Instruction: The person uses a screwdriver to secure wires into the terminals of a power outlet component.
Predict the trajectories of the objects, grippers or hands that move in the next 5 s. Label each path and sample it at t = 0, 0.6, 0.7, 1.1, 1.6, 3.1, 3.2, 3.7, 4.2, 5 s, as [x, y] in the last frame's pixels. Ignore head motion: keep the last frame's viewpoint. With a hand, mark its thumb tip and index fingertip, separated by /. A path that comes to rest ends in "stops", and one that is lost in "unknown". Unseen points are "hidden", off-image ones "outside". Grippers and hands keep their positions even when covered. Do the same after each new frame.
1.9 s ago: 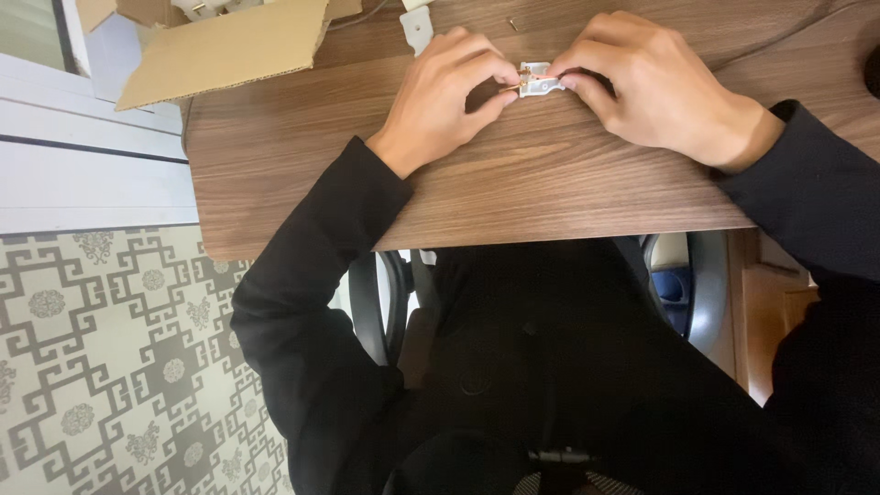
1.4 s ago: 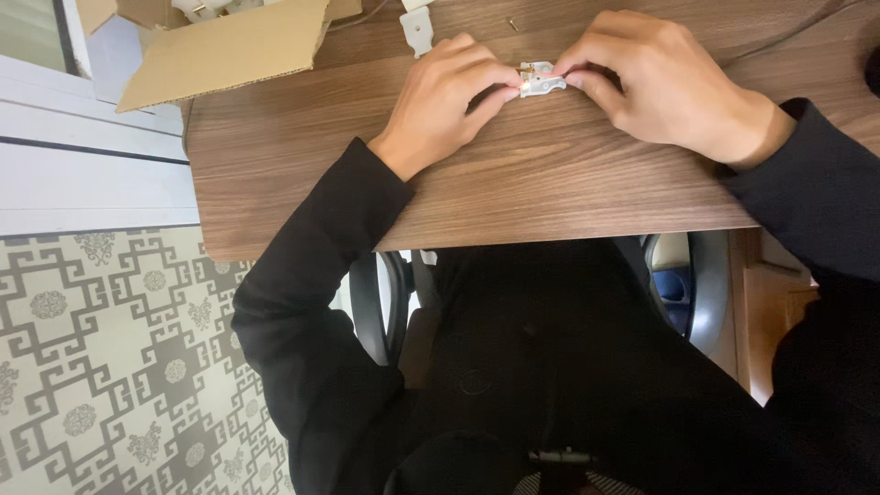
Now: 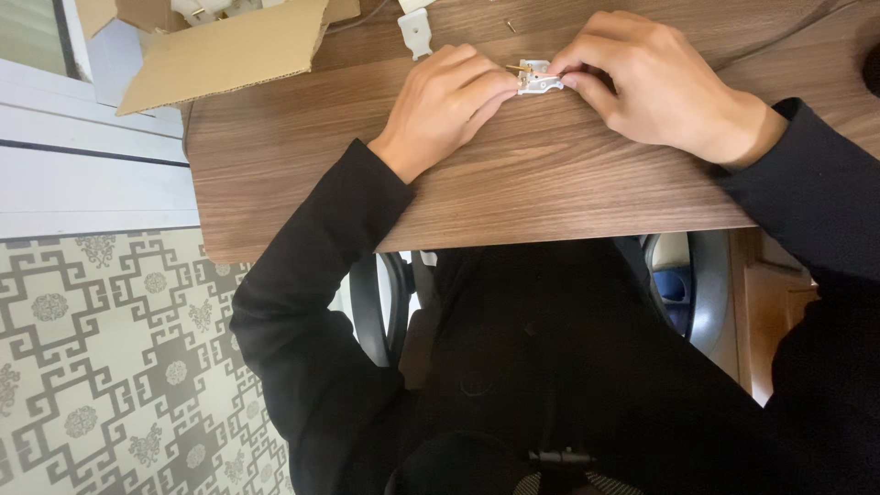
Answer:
brown electrical cable: [763, 45] [763, 45] [762, 46] [762, 45] [762, 45] [759, 46] [757, 48] stops
left hand: [512, 84]/[515, 84] [514, 81]/[511, 88] [515, 85]/[514, 88] [517, 79]/[521, 74] [510, 68]/[519, 58] [508, 51]/[512, 59] [509, 52]/[512, 60] [513, 56]/[513, 58] [513, 82]/[501, 77] [507, 74]/[510, 77]
right hand: [565, 78]/[553, 74] [564, 80]/[551, 73] [564, 79]/[552, 73] [568, 75]/[555, 65] [567, 72]/[555, 69] [553, 94]/[539, 58] [549, 98]/[536, 60] [543, 93]/[529, 62] stops

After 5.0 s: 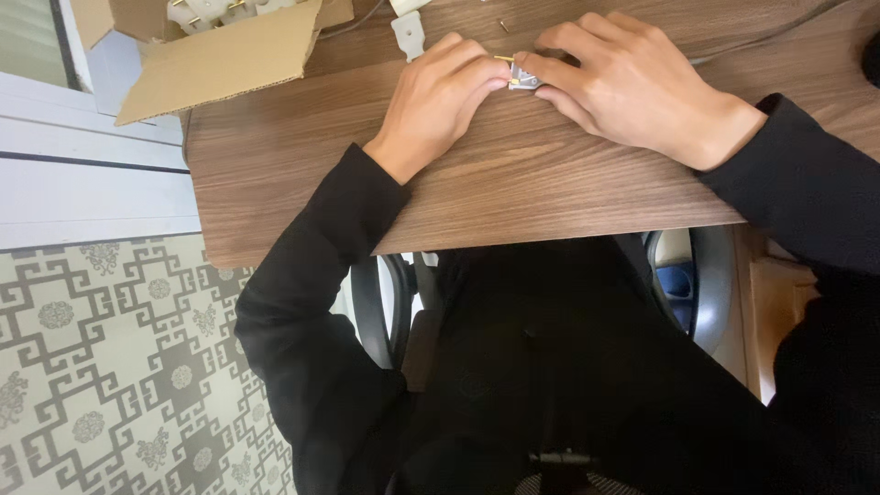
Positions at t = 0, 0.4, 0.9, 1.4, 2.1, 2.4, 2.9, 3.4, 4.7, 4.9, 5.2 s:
left hand: [502, 74]/[505, 77] [489, 72]/[502, 74] [489, 69]/[504, 79] [495, 68]/[507, 77] [496, 72]/[515, 72] [506, 74]/[511, 75] [507, 74]/[514, 74] [508, 78]/[515, 76] [513, 83]/[514, 73] stops
right hand: [537, 90]/[526, 61] [543, 88]/[525, 59] [540, 86]/[524, 58] [543, 84]/[526, 58] [542, 83]/[525, 58] [541, 83]/[528, 60] [542, 81]/[528, 60] [541, 81]/[523, 59] [553, 80]/[547, 68] stops

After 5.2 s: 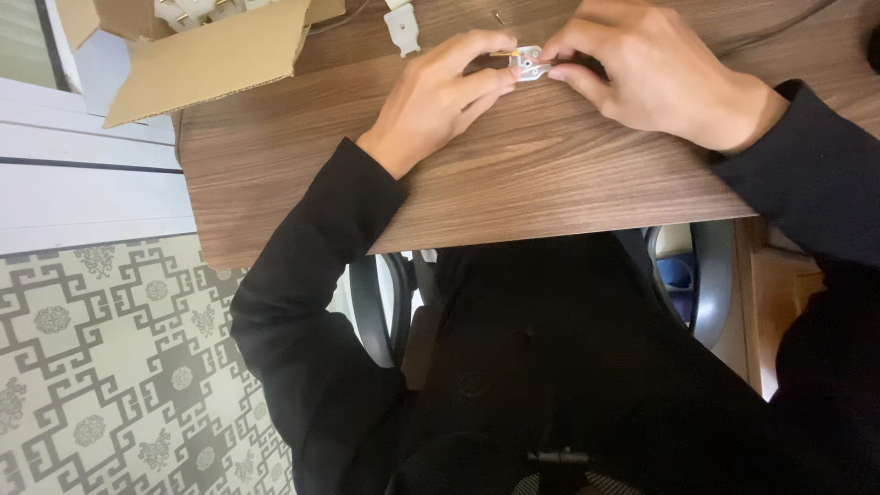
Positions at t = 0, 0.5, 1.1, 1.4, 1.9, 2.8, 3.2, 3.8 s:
brass plug pin: [505, 54] [507, 55] [512, 62] [518, 62] [519, 67] [520, 62] [526, 65] [531, 69]
brown electrical cable: [756, 39] [756, 42] [748, 46] [744, 49] [738, 51] [745, 47] [752, 48] [748, 54]
left hand: [513, 81]/[513, 74] [509, 68]/[514, 40] [507, 62]/[512, 58] [509, 62]/[514, 57] [513, 66]/[514, 64] [513, 61]/[514, 63] [518, 69]/[519, 70] [523, 72]/[526, 71]

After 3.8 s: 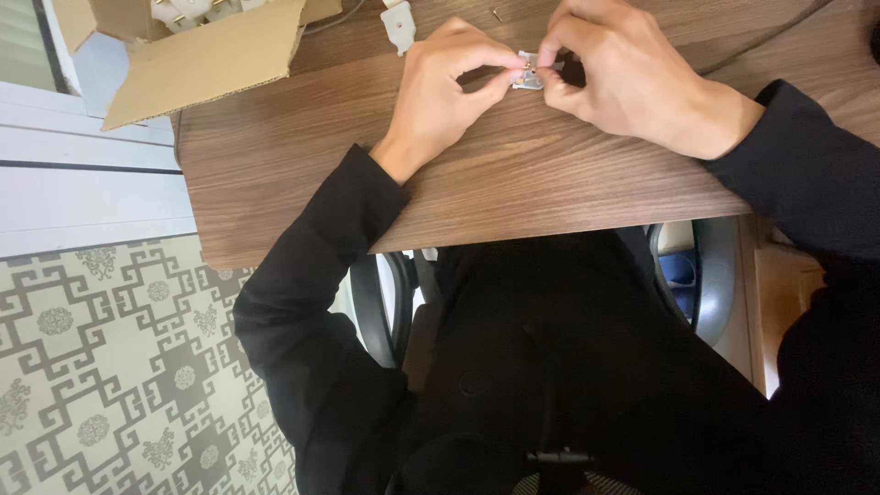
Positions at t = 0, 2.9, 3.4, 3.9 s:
brown electrical cable: [748, 48] [644, 77] stops
left hand: [520, 69]/[523, 68] [523, 74]/[527, 45] [518, 71]/[529, 46] [519, 72]/[524, 58]

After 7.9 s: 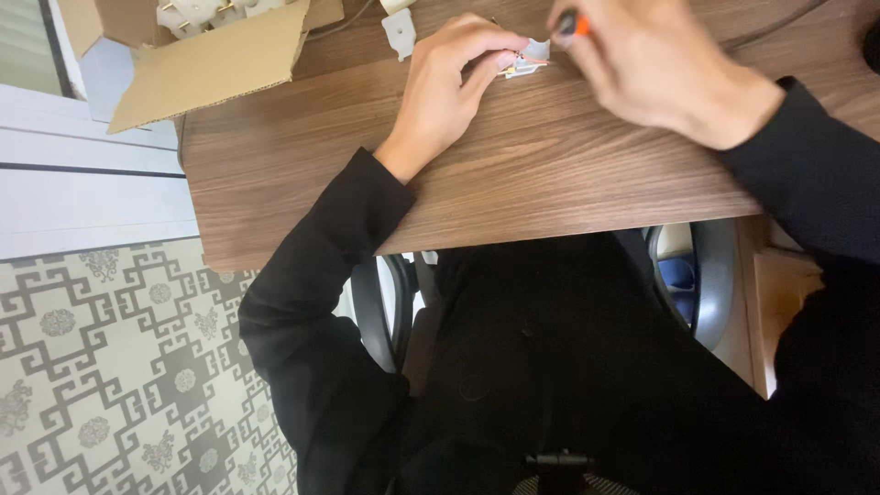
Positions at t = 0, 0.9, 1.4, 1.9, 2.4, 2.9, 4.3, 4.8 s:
white open plug housing half: [528, 58] [526, 68] [530, 75] [527, 78] [524, 68] [537, 71] [524, 50] [505, 37]
orange screwdriver: [577, 25] [571, 47] [569, 52] [567, 52] [578, 32] [587, 20] [577, 52] [584, 39]
brass plug pin: [520, 54] [527, 55] [523, 57] [519, 58] [514, 59] [515, 56] [496, 43] [476, 24]
left hand: [509, 51]/[526, 46] [519, 62]/[524, 51] [526, 64]/[533, 60] [525, 69]/[531, 60] [529, 67]/[530, 53] [526, 67]/[530, 64] [512, 48]/[517, 40] [491, 28]/[496, 18]
right hand: [569, 31]/[562, 25] [550, 58]/[551, 48] [551, 60]/[548, 60] [538, 65]/[549, 64] [530, 63]/[554, 49] [547, 39]/[551, 35] [559, 88]/[559, 50] [567, 57]/[577, 55]

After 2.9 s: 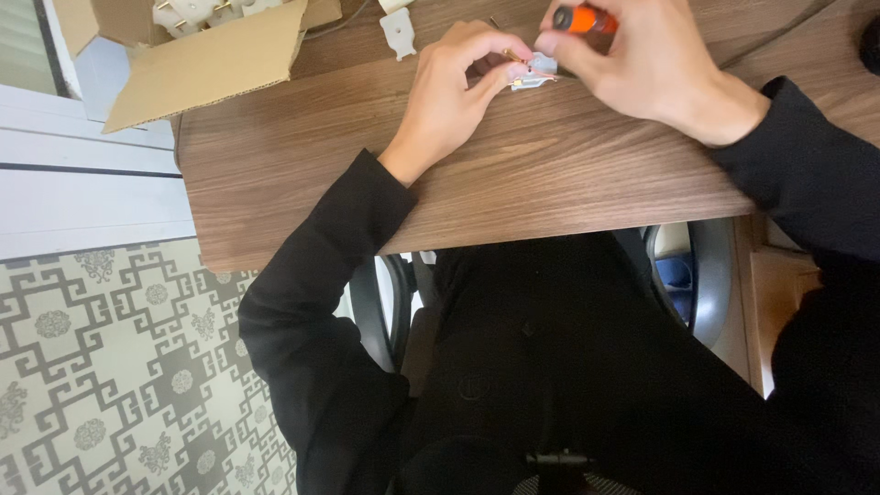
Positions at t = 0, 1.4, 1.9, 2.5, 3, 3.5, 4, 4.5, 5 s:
white open plug housing half: [536, 71] [523, 50] [504, 37] stops
orange screwdriver: [586, 21] [576, 53] [583, 40] [592, 3] outside stops
brass plug pin: [514, 56] [496, 43] [475, 24] [461, 50] [449, 71] stops
brown electrical cable: [760, 43] [765, 39] [767, 39] [767, 39] [770, 42] [770, 25] [792, 28] [827, 36] [833, 25]
left hand: [525, 67]/[529, 64] [511, 48]/[516, 40] [490, 28]/[495, 19] [472, 70]/[472, 75] [453, 23]/[466, 22] [545, 71]/[535, 57] [540, 75]/[537, 62] [540, 81]/[541, 82] [539, 89]/[543, 90]
right hand: [546, 39]/[550, 36] [558, 88]/[558, 50] [565, 57]/[575, 55] [546, 53]/[554, 27] [526, 74]/[538, 73] [526, 54]/[524, 43] [552, 57]/[555, 52] [550, 68]/[540, 71] [588, 59]/[546, 65]

